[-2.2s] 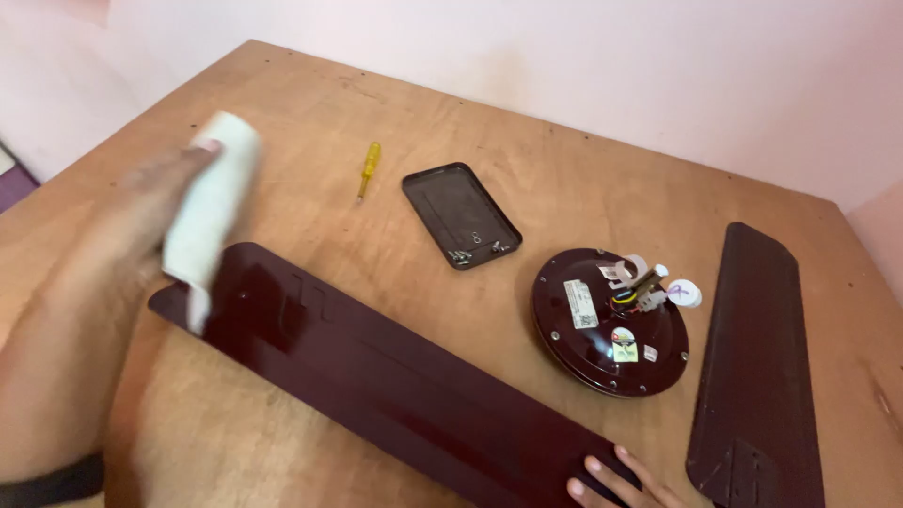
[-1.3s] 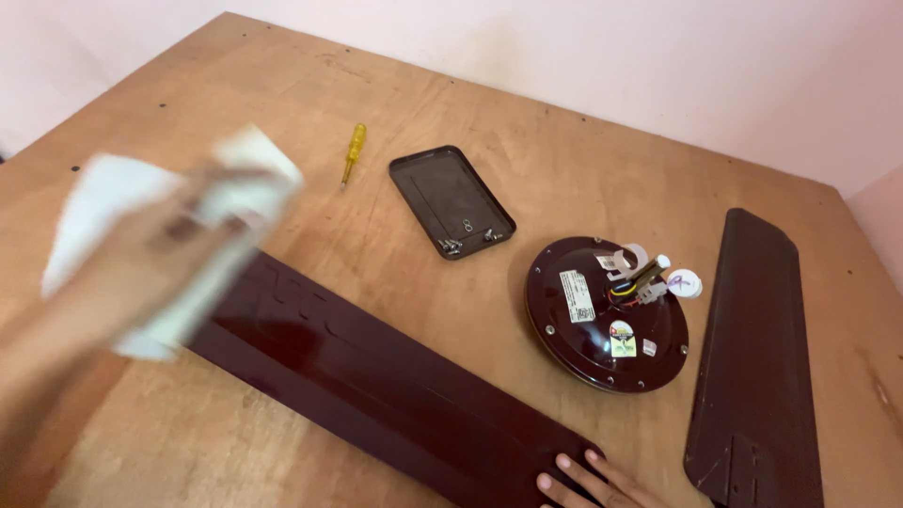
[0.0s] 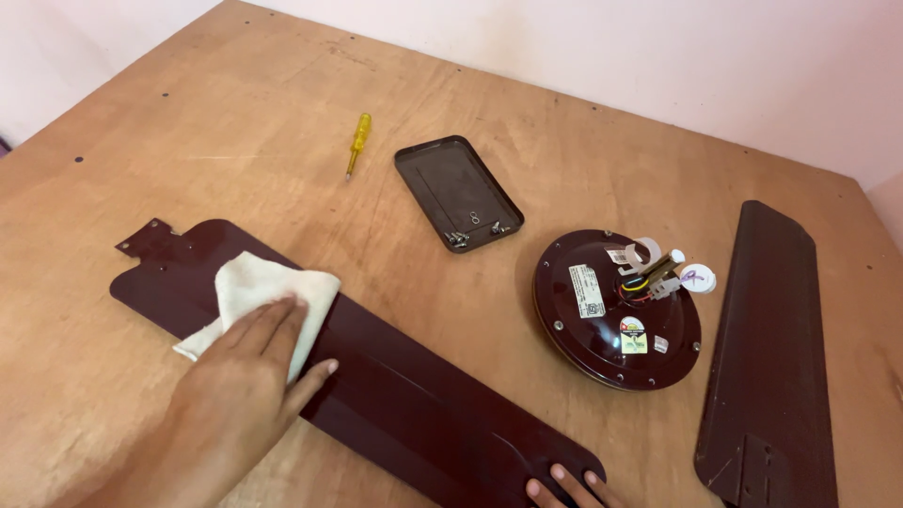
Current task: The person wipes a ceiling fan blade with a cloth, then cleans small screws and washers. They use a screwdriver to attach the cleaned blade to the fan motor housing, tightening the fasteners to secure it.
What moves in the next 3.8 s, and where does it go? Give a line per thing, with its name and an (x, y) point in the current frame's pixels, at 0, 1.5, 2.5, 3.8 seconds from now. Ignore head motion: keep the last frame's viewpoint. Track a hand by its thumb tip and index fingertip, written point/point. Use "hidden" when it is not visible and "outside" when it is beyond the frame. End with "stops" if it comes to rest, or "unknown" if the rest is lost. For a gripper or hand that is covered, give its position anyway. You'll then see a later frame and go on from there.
white cloth: (268, 303) (164, 214) (188, 231) (538, 466)
left hand: (326, 363)/(294, 301) (208, 263)/(213, 216) (218, 285)/(235, 234) outside
right hand: (533, 506)/(531, 497) (569, 494)/(560, 444) outside/(579, 462) outside/(660, 435)

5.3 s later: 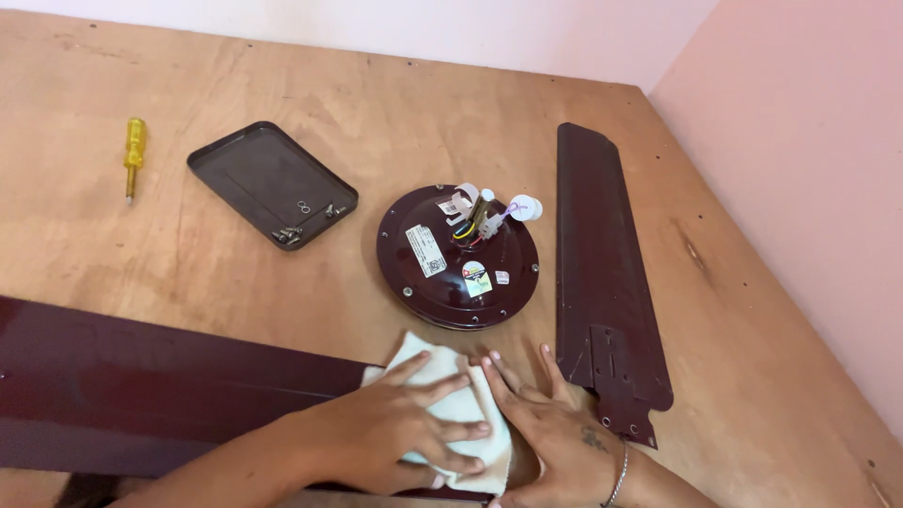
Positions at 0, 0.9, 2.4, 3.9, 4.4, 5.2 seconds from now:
white cloth: (444, 412) (168, 395) outside (10, 349) (272, 381) (386, 451)
maroon fan blade: (176, 398) (240, 413) (216, 406) (258, 398) (214, 406) (186, 407)
left hand: (432, 485)/(473, 484) (108, 324)/(87, 275) (0, 361)/(22, 312) (41, 379)/(64, 329) (292, 439)/(323, 404) outside
right hand: outside/(491, 359) (498, 477)/(481, 364) (489, 503)/(471, 363) (493, 459)/(479, 364) (494, 504)/(481, 364) outside/(507, 353)

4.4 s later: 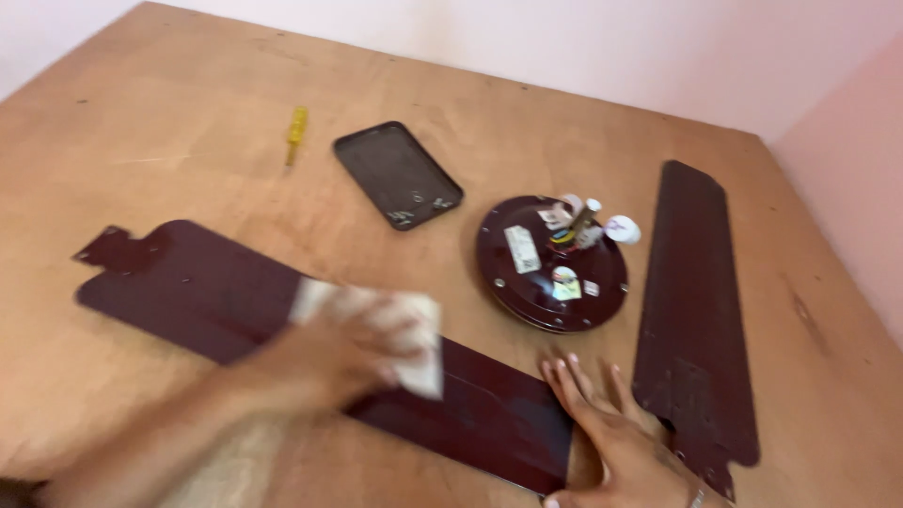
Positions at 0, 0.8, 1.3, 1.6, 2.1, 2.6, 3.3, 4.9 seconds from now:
white cloth: (378, 332) (466, 415) (358, 342) (176, 226) (344, 325) (281, 279) (480, 427) hidden
maroon fan blade: (325, 346) (315, 333) (322, 333) (314, 344) (308, 338) (310, 338) (304, 328) (356, 377)
left hand: (384, 387)/(412, 365) (449, 492)/(497, 492) (333, 402)/(387, 342) (198, 264)/(219, 225) (360, 359)/(394, 320) (302, 321)/(331, 293) (452, 491)/(509, 467) unknown
right hand: (554, 502)/(560, 363) outside/(591, 354) outside/(581, 352) outside/(579, 352) outside/(574, 350) outside/(575, 355) outside/(558, 363) (695, 368)/(657, 372)

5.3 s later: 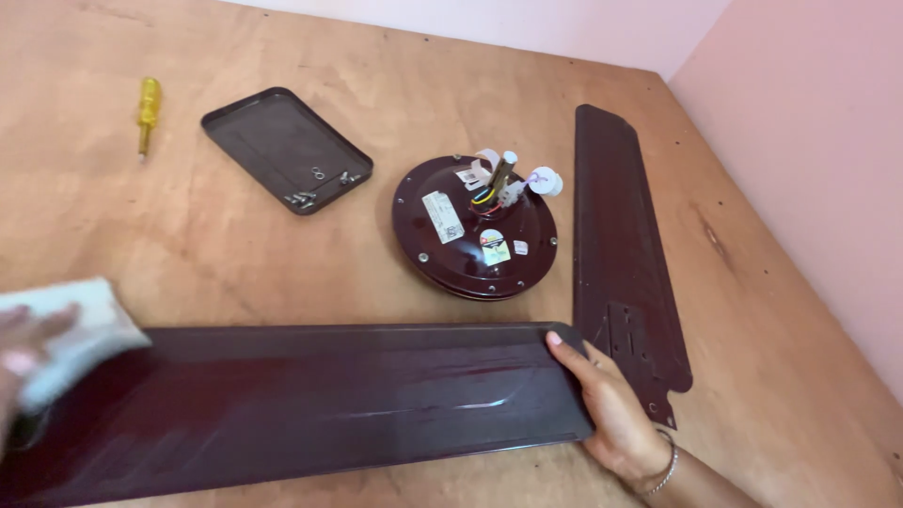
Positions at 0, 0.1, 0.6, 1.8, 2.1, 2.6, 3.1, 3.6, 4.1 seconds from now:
white cloth: (71, 336) (111, 374) (546, 380) outside outside (127, 386) (442, 359) (634, 341) (628, 341)
maroon fan blade: (289, 402) (300, 399) (305, 382) (257, 422) (272, 413) (380, 397) (642, 304) (677, 273) (654, 277)
left hand: (65, 387)/(87, 329) (109, 413)/(136, 350) (547, 460)/(581, 401) outside outside (203, 355)/(199, 351) (483, 364)/(458, 340) (635, 353)/(612, 307) (625, 357)/(598, 310)
right hand: (558, 335)/(533, 339) (560, 332)/(526, 327) (630, 307)/(531, 311) (566, 341)/(523, 335) (554, 355)/(538, 348) (628, 302)/(596, 290) (693, 346)/(672, 266) (686, 280)/(692, 255) (660, 284)/(663, 268)

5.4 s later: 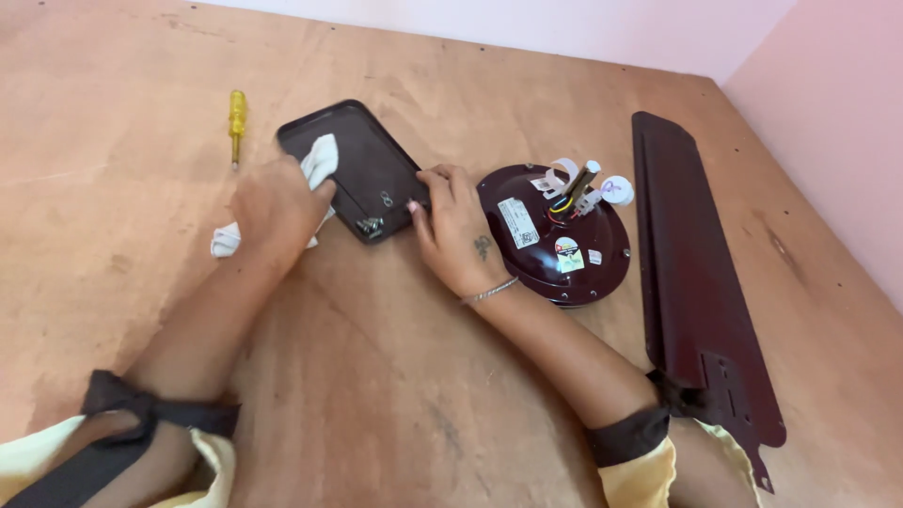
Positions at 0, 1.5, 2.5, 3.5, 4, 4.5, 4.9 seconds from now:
white cloth: (313, 172) (322, 256) (294, 244) (280, 217) (290, 230) (304, 238) (397, 320)
dark rectangular tray: (357, 167) (374, 181) (365, 175) (375, 230) (337, 200) (371, 201) (371, 201)
left hand: (330, 187)/(293, 180) (337, 269)/(317, 227) (309, 255)/(296, 224) (292, 219)/(262, 211) (276, 217)/(269, 205) (309, 231)/(276, 202) (428, 341)/(429, 276)
right hand: (412, 207)/(417, 172) (430, 261)/(442, 206) (442, 268)/(427, 216) (440, 297)/(446, 277) (413, 240)/(403, 221) (421, 294)/(421, 265) (425, 311)/(413, 255)

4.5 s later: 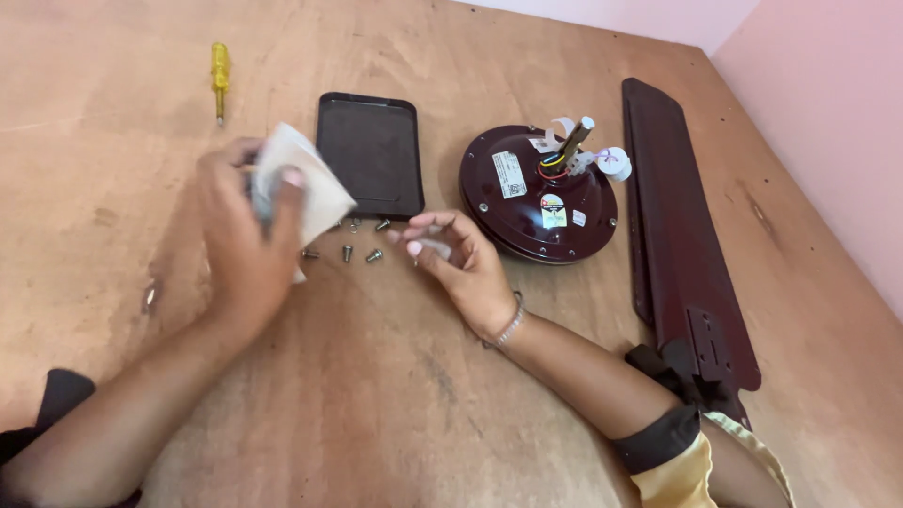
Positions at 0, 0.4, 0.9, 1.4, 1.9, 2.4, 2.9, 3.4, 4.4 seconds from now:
white cloth: (301, 190) (394, 272) (363, 276) (370, 238) (363, 233) (344, 215) (335, 214) (367, 227) (313, 204)
small metal screw: (382, 224) (382, 224) (382, 224) (382, 224) (382, 224) (382, 227) (382, 228) (382, 205) (382, 163)
left hand: (305, 184)/(271, 153) (424, 294)/(426, 229) (400, 293)/(407, 256) (368, 241)/(360, 238) (355, 226)/(353, 214) (335, 206)/(304, 187) (318, 200)/(298, 190) (380, 241)/(360, 232) (293, 193)/(295, 174)
right hand: (416, 251)/(416, 223) (421, 266)/(408, 212) (444, 232)/(403, 207) (412, 262)/(401, 234) (411, 252)/(404, 238) (382, 242)/(386, 223) (397, 240)/(393, 209) (388, 251)/(399, 209) (397, 245)/(379, 229)

